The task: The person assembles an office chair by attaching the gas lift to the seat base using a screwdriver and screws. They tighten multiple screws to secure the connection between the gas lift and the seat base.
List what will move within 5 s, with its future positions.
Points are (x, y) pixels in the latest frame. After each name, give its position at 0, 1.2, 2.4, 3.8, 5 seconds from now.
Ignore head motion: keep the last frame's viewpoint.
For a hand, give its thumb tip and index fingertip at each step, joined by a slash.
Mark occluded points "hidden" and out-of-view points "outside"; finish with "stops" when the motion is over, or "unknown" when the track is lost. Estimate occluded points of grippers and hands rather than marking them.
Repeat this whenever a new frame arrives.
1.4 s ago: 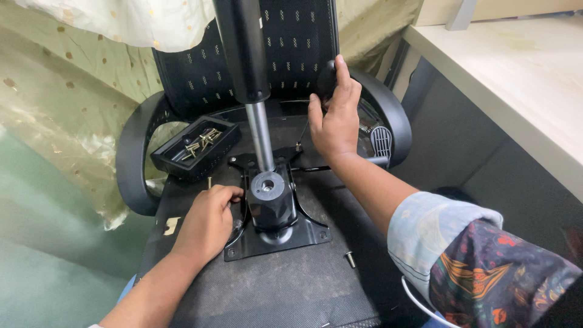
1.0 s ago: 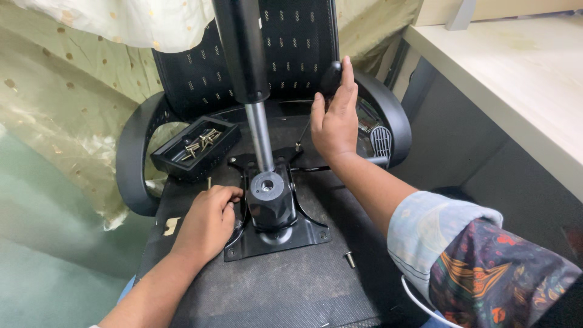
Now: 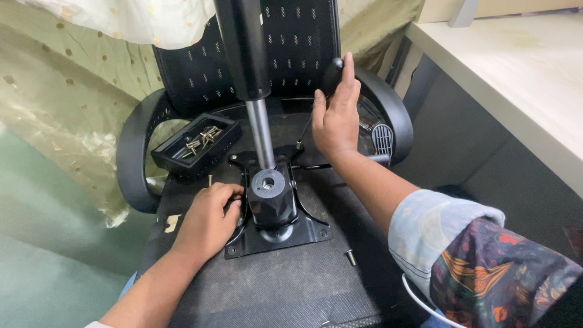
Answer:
black-handled screwdriver: (328, 89) (324, 89) (326, 91) (316, 156) (296, 188)
left hand: (238, 203)/(240, 192) (237, 203)/(239, 192) (236, 203)/(239, 193) (237, 197)/(206, 159) (233, 196)/(233, 191)
right hand: (321, 94)/(355, 53) (317, 94)/(349, 54) (318, 96)/(351, 59) (332, 148)/(359, 129) (291, 138)/(302, 121)

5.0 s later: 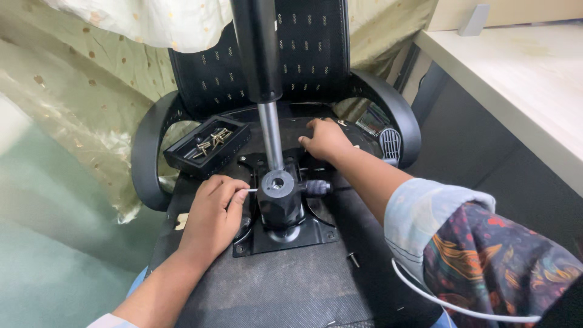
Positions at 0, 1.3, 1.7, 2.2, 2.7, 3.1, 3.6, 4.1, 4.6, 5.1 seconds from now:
right hand: (301, 140)/(312, 125) (300, 148)/(310, 143) (305, 150)/(300, 144) (303, 149)/(305, 144) (307, 148)/(301, 146) (301, 146)/(316, 142) (306, 147)/(305, 141) (303, 150)/(304, 144) (306, 149)/(302, 144) (304, 149)/(308, 143)

